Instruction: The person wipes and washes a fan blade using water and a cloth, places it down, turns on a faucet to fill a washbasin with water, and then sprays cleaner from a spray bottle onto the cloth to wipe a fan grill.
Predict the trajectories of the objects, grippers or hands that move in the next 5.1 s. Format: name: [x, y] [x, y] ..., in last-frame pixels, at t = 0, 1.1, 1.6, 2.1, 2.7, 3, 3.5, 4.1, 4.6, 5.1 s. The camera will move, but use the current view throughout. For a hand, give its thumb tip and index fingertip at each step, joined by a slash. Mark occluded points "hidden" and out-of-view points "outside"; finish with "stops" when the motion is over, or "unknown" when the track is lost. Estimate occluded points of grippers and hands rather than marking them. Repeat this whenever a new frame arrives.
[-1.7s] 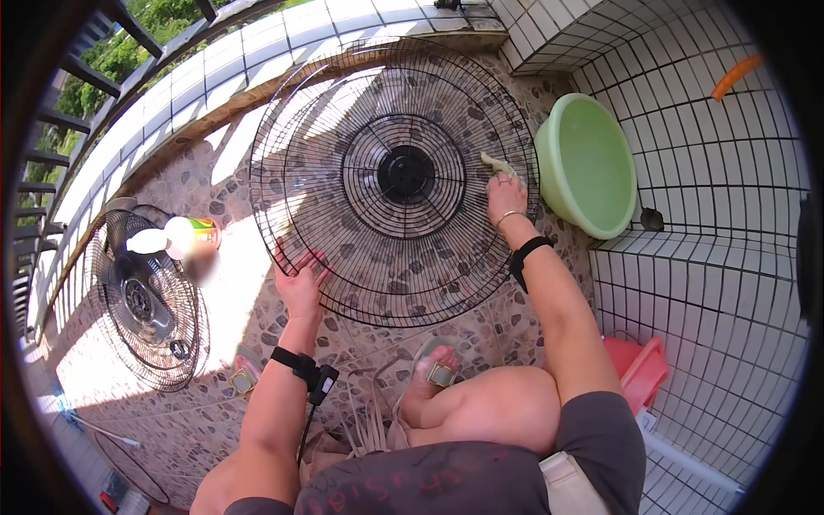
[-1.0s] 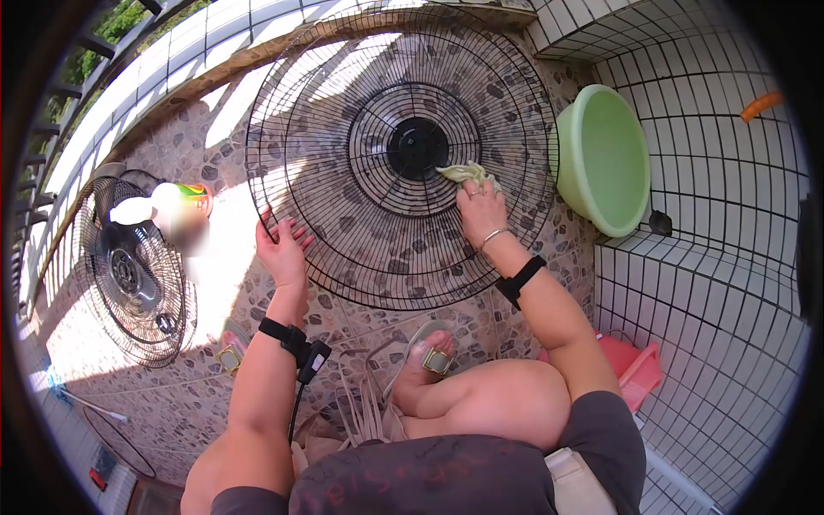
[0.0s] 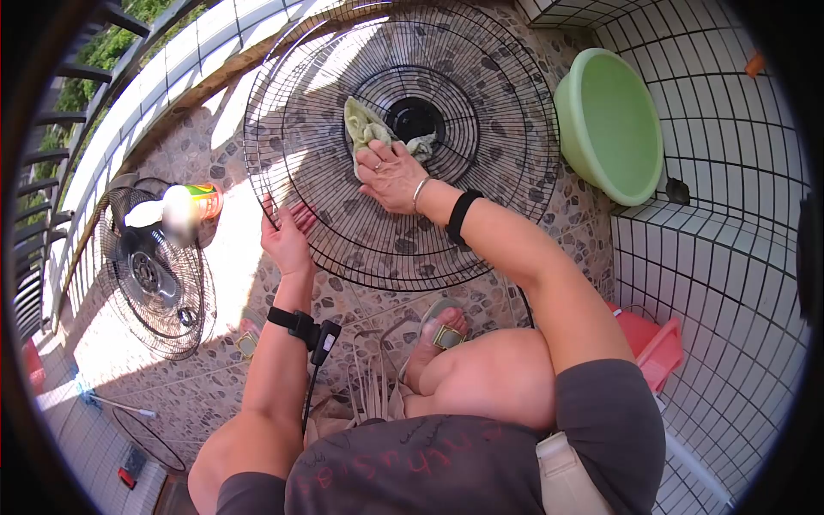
large black wire fan grill: [407, 133] [406, 135] [411, 113] stops
pale green cloth: [373, 133] [389, 199] [487, 147] [406, 195] [422, 220] [481, 137] [557, 168] [432, 165] [431, 170] [434, 184]
spray bottle with white trigger: [183, 206] [183, 206] [183, 206] [183, 206] [183, 206] [183, 206] [200, 206] [362, 257] [372, 263] [373, 264]
left hand: [282, 202]/[271, 191] [285, 204]/[270, 192] [297, 184]/[272, 175] [363, 158]/[366, 151] [340, 176]/[349, 173] [217, 222]/[210, 226] [175, 166]/[162, 159] [403, 213]/[394, 203] [424, 221]/[414, 214] [426, 226]/[417, 216]
right hand: [375, 184]/[374, 170] [394, 239]/[385, 233] [505, 133]/[499, 128] [446, 178]/[448, 169] [440, 218]/[426, 197] [533, 138]/[506, 116] [600, 143]/[570, 118] [484, 119]/[432, 119] [464, 134]/[425, 135] [462, 143]/[421, 147]

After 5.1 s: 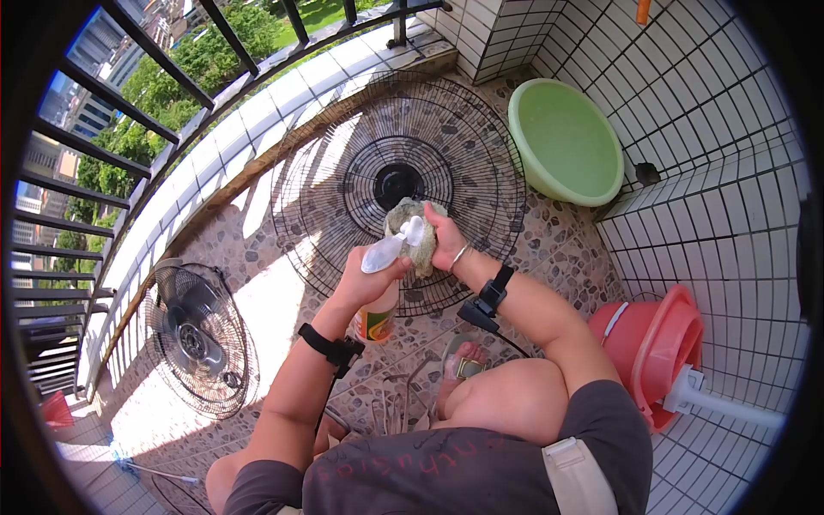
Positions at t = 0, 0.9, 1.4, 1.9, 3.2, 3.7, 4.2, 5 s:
large black wire fan grill: [398, 189] [398, 189] [398, 189] [391, 200] [399, 216] [402, 217] [397, 218] [399, 223]
pale green cloth: [415, 233] [440, 184] [442, 138] [341, 200] [394, 174] [406, 177] [402, 162] [350, 230]
spray bottle with white trigger: [377, 297] [253, 255] [232, 272] stops
left hand: [409, 260]/[403, 256] [217, 246]/[200, 239] [278, 266]/[270, 269] [301, 264]/[309, 260] [306, 277]/[306, 266] [306, 278]/[300, 264] [308, 284]/[293, 265] [306, 285]/[297, 266]
right hand: [427, 197]/[399, 207] [451, 147]/[436, 151] [434, 113]/[442, 113] [369, 202]/[344, 186] [430, 120]/[396, 133] [453, 117]/[396, 136] [371, 190]/[372, 172] [387, 233]/[359, 215]

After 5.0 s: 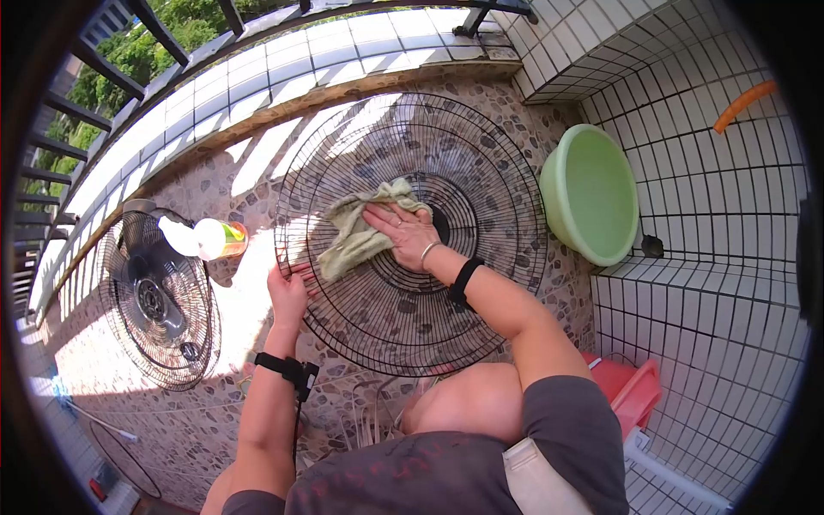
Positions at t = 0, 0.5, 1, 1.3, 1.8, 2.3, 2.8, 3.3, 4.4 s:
large black wire fan grill: [416, 230] [421, 233] [424, 243] [423, 241] [426, 244] [425, 246] [425, 247] [425, 249] [421, 238]
pale green cloth: [362, 224] [329, 221] [355, 236] [401, 219] [483, 191] [500, 185] [487, 222] [519, 192] [469, 238]
right hand: [400, 238]/[377, 211] [359, 250]/[330, 226] [368, 279]/[337, 258] [439, 211]/[426, 193] [500, 224]/[494, 194] [505, 219]/[505, 194] [488, 241]/[494, 212] [517, 205]/[525, 195] [465, 263]/[476, 233]

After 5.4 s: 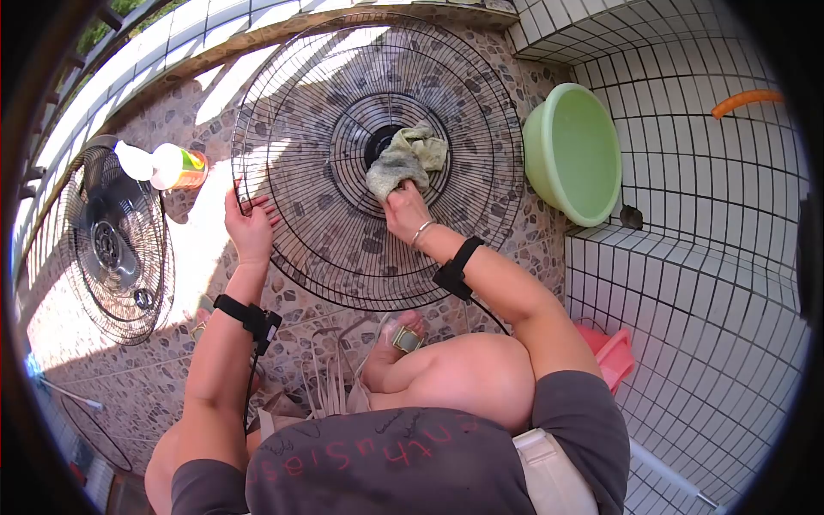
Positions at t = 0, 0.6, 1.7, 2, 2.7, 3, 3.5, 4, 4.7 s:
large black wire fan grill: [385, 157] [386, 151] [391, 188] [392, 192] [398, 197] [397, 199] [400, 197] stops
pale green cloth: [406, 160] [466, 136] [480, 122] [387, 154] [454, 128] [418, 160] [440, 166] [510, 163] [452, 185]
right hand: [390, 202]/[386, 192] [468, 126]/[458, 132] [511, 101]/[496, 96] [390, 186]/[384, 178] [425, 151]/[433, 149] [416, 179]/[420, 172] [412, 193]/[422, 190] [534, 150]/[519, 144] [431, 193]/[434, 182]

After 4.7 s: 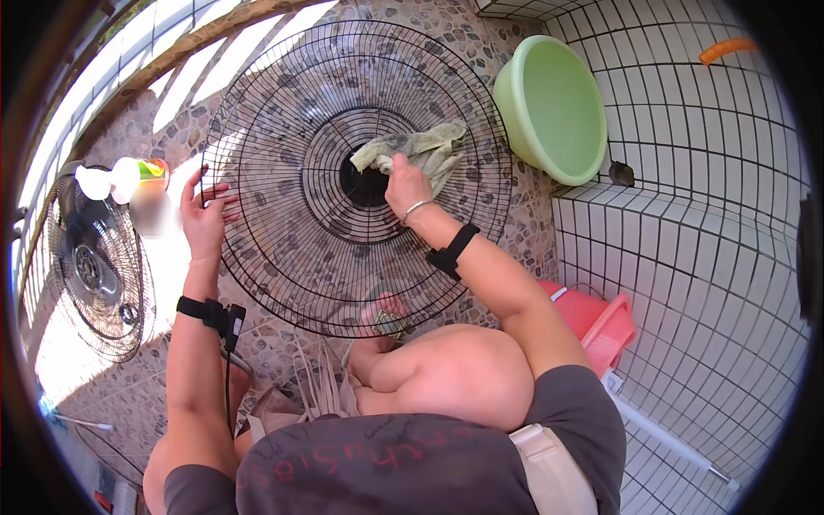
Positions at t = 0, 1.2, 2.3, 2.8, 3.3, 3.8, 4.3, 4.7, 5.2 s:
large black wire fan grill: [364, 176] [346, 133] [344, 129] [348, 132] [346, 134] [342, 127] [339, 120] [338, 113] [338, 108]
pale green cloth: [417, 152] [392, 129] [403, 140] [334, 168] [401, 151] [449, 127] [410, 126] [371, 131] [374, 118]
left hand: [220, 193]/[206, 162] [215, 188]/[200, 167] [213, 189]/[205, 176] [225, 198]/[213, 175] [227, 206]/[215, 181] [218, 189]/[210, 172] [213, 187]/[213, 181] stops
right hand: [395, 163]/[397, 152] [372, 157]/[380, 144] [417, 138]/[419, 131] [330, 218]/[327, 198] [368, 205]/[367, 186] [448, 157]/[453, 147] [407, 162]/[409, 145] [390, 169]/[379, 150] [392, 157]/[388, 140]

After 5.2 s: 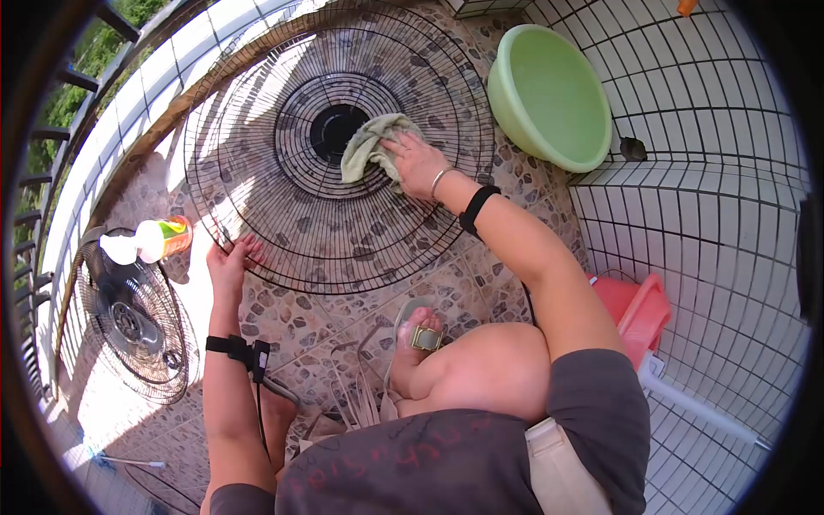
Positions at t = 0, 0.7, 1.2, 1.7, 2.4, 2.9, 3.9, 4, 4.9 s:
large black wire fan grill: [339, 142] [335, 139] [346, 130] [336, 141] [326, 146] [324, 147] [331, 164] [336, 166] [347, 172]
pale green cloth: [375, 144] [367, 188] [338, 183] [340, 191] [400, 109] [407, 137] [437, 86] [417, 78] [316, 114]
left hand: [245, 241]/[235, 226] [288, 261]/[255, 250] [306, 254]/[268, 239] [303, 268]/[278, 247] [239, 247]/[232, 242] [242, 263]/[222, 259] [249, 273]/[224, 248] [247, 275]/[223, 244] [257, 268]/[225, 232]
right hand: [399, 179]/[393, 163] [364, 238]/[358, 223] [363, 221]/[351, 206] [372, 214]/[360, 196] [399, 158]/[396, 134] [387, 183]/[387, 166] [444, 72]/[460, 71] [417, 67]/[436, 62] [314, 155]/[317, 144]

